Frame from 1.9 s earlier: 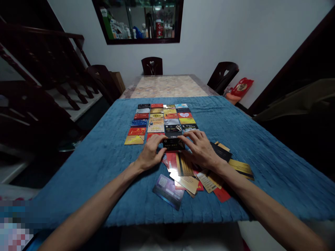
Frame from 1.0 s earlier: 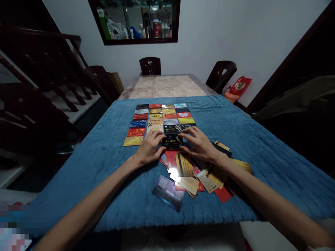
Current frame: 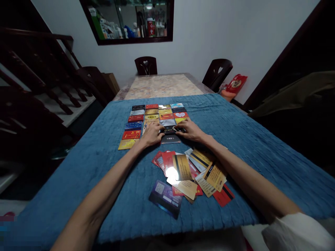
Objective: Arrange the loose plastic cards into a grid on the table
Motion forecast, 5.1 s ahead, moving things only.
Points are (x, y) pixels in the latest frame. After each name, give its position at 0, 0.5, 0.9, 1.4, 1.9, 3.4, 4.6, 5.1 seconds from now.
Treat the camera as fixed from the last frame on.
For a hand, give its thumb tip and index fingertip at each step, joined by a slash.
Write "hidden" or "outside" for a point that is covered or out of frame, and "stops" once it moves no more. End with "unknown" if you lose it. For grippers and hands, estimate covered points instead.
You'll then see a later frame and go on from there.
gold card with black stripe: (181, 167) (181, 167) (181, 167) (181, 167) (181, 167) (177, 161) (176, 158) (176, 149)
left hand: (163, 133)/(165, 131) (164, 133)/(165, 130) (164, 132)/(166, 131) (166, 133)/(167, 130) (173, 143)/(174, 141) (168, 167)/(172, 164) (168, 162)/(171, 164) (166, 150)/(170, 151)
right hand: (175, 133)/(173, 129) (175, 133)/(173, 129) (176, 131)/(173, 129) (177, 130)/(174, 129) (185, 143)/(181, 144) (180, 165)/(179, 157) (182, 164)/(180, 163) (184, 151)/(180, 153)

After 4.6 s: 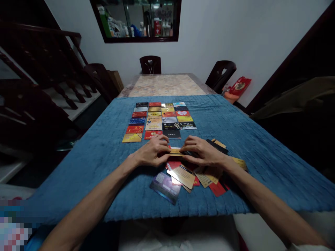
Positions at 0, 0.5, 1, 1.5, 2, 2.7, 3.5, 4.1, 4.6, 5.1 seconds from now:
gold card with black stripe: (176, 152) (177, 144) (177, 142) (177, 141) (174, 141) (174, 140) (169, 128) (159, 111) (156, 107) (156, 108)
left hand: (169, 155)/(172, 157) (167, 144)/(171, 145) (165, 143)/(172, 141) (166, 143)/(172, 139) (163, 141)/(170, 137) (164, 140)/(169, 134) (161, 134)/(166, 122) (153, 116)/(155, 112) (150, 111)/(152, 109) (150, 112)/(152, 110)
right hand: (182, 157)/(180, 157) (184, 146)/(180, 147) (185, 144)/(178, 140) (183, 144)/(179, 139) (181, 145)/(178, 136) (184, 143)/(177, 134) (175, 134)/(171, 125) (165, 116)/(164, 113) (160, 111)/(160, 109) (159, 111)/(159, 111)

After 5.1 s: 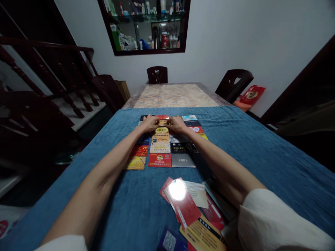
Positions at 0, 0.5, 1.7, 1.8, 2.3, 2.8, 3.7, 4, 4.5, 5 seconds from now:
red card with gold emblem: (182, 202) (182, 202) (182, 202) (182, 202) (182, 202) (179, 190) (182, 185) (180, 180) (180, 179) (181, 177)
left hand: (156, 126)/(159, 124) (157, 126)/(159, 126) (170, 167)/(176, 165) (171, 179)/(180, 175) (172, 208)/(189, 200) (173, 206)/(182, 189) (170, 195)/(175, 195) (168, 187)/(175, 187) (166, 182)/(174, 179) (165, 183)/(178, 174)
right hand: (166, 125)/(167, 125) (166, 125)/(167, 125) (181, 157)/(180, 158) (183, 165)/(182, 166) (189, 183)/(187, 181) (187, 213)/(183, 195) (191, 193)/(184, 189) (192, 188)/(184, 182) (191, 185)/(184, 176) (190, 185)/(183, 175)

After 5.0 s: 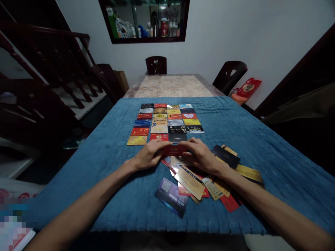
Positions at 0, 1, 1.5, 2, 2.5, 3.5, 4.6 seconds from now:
red card with gold emblem: (175, 149) (175, 149) (175, 147) (173, 146) (165, 140) (158, 140) (157, 139)
left hand: (162, 152)/(173, 145) (165, 153)/(174, 145) (165, 153)/(173, 142) (165, 152)/(170, 140) (158, 144)/(164, 134) (152, 144)/(155, 141) (152, 142)/(154, 141)
right hand: (182, 154)/(177, 147) (181, 154)/(178, 145) (183, 152)/(178, 142) (182, 151)/(176, 140) (174, 146)/(170, 134) (165, 145)/(164, 139) (163, 142)/(164, 141)

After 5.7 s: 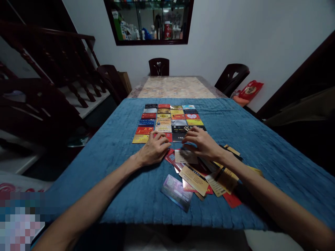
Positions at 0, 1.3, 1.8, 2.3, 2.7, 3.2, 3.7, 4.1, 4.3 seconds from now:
black card with pale back: (185, 157) (183, 158) (183, 156) (183, 150) (183, 147) stops
left hand: (169, 148)/(171, 147) (178, 164)/(176, 159) (178, 159)/(174, 158) (173, 150)/(177, 149) (171, 149)/(177, 147) (171, 148)/(175, 147) (172, 150)/(174, 149) (173, 148)/(177, 145) (174, 148)/(178, 144)
right hand: (182, 145)/(181, 146) (188, 164)/(184, 160) (190, 161)/(183, 157) (190, 153)/(186, 153) (189, 152)/(187, 152) (189, 150)/(189, 153) (192, 142)/(190, 142) (190, 141)/(185, 139) (184, 143)/(180, 142)

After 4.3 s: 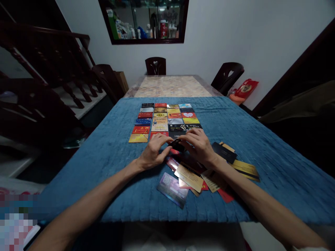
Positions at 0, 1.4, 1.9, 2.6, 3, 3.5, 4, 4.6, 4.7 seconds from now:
black card with pale back: (178, 144) (174, 144) (174, 144) (175, 142) (176, 134) (177, 125) stops
left hand: (170, 146)/(174, 142) (165, 148)/(171, 140) (163, 147)/(169, 138) (166, 149)/(172, 134) (167, 140)/(172, 128) (170, 129)/(173, 124) (170, 130)/(172, 127) stops
right hand: (180, 141)/(175, 140) (183, 148)/(177, 138) (183, 149)/(177, 137) (185, 147)/(179, 135) (185, 140)/(179, 128) (184, 129)/(180, 124) (183, 130)/(180, 126) stops

